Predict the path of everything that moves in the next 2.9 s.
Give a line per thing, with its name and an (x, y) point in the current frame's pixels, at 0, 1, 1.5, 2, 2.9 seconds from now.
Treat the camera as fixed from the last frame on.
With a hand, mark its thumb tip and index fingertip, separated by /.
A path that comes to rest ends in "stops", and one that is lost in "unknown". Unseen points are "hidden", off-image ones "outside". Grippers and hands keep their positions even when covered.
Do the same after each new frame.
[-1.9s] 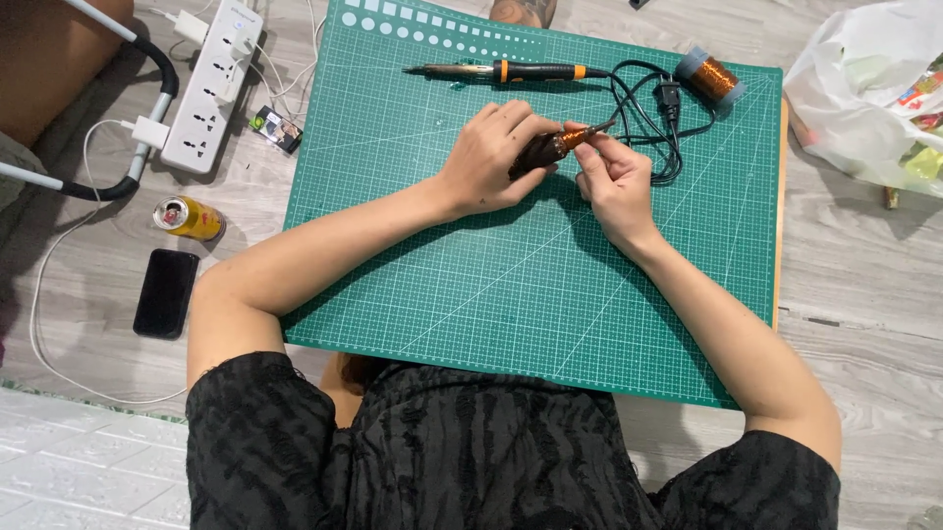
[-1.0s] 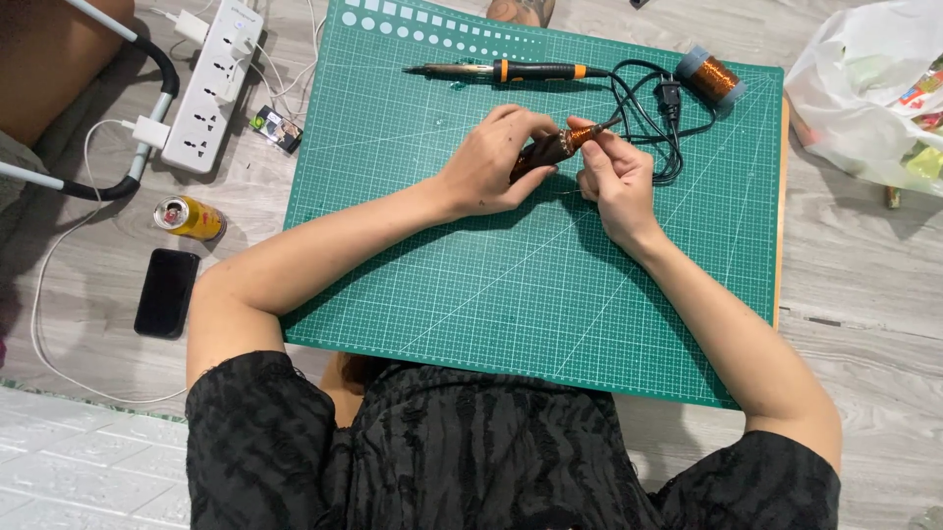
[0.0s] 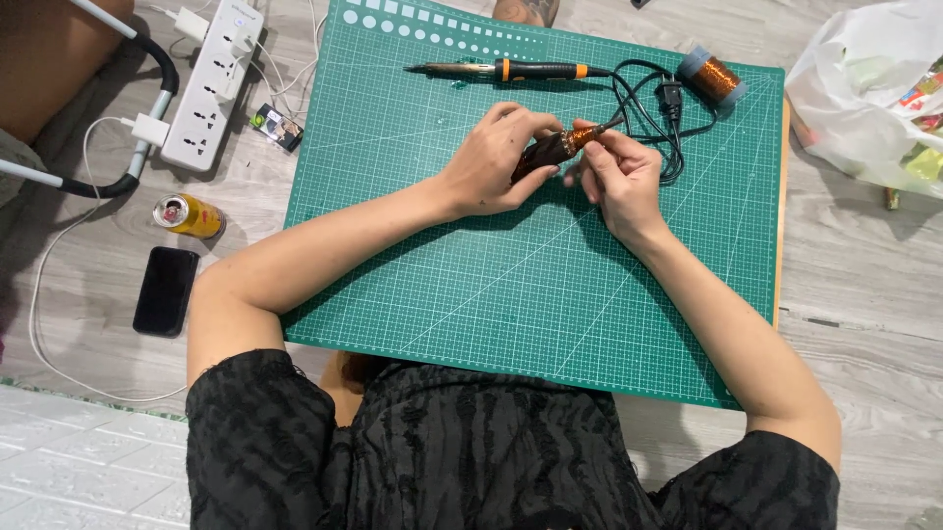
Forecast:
left hand: (555, 162)/(564, 122) (561, 167)/(573, 121) (558, 163)/(585, 119) (563, 165)/(578, 116) (559, 163)/(566, 111)

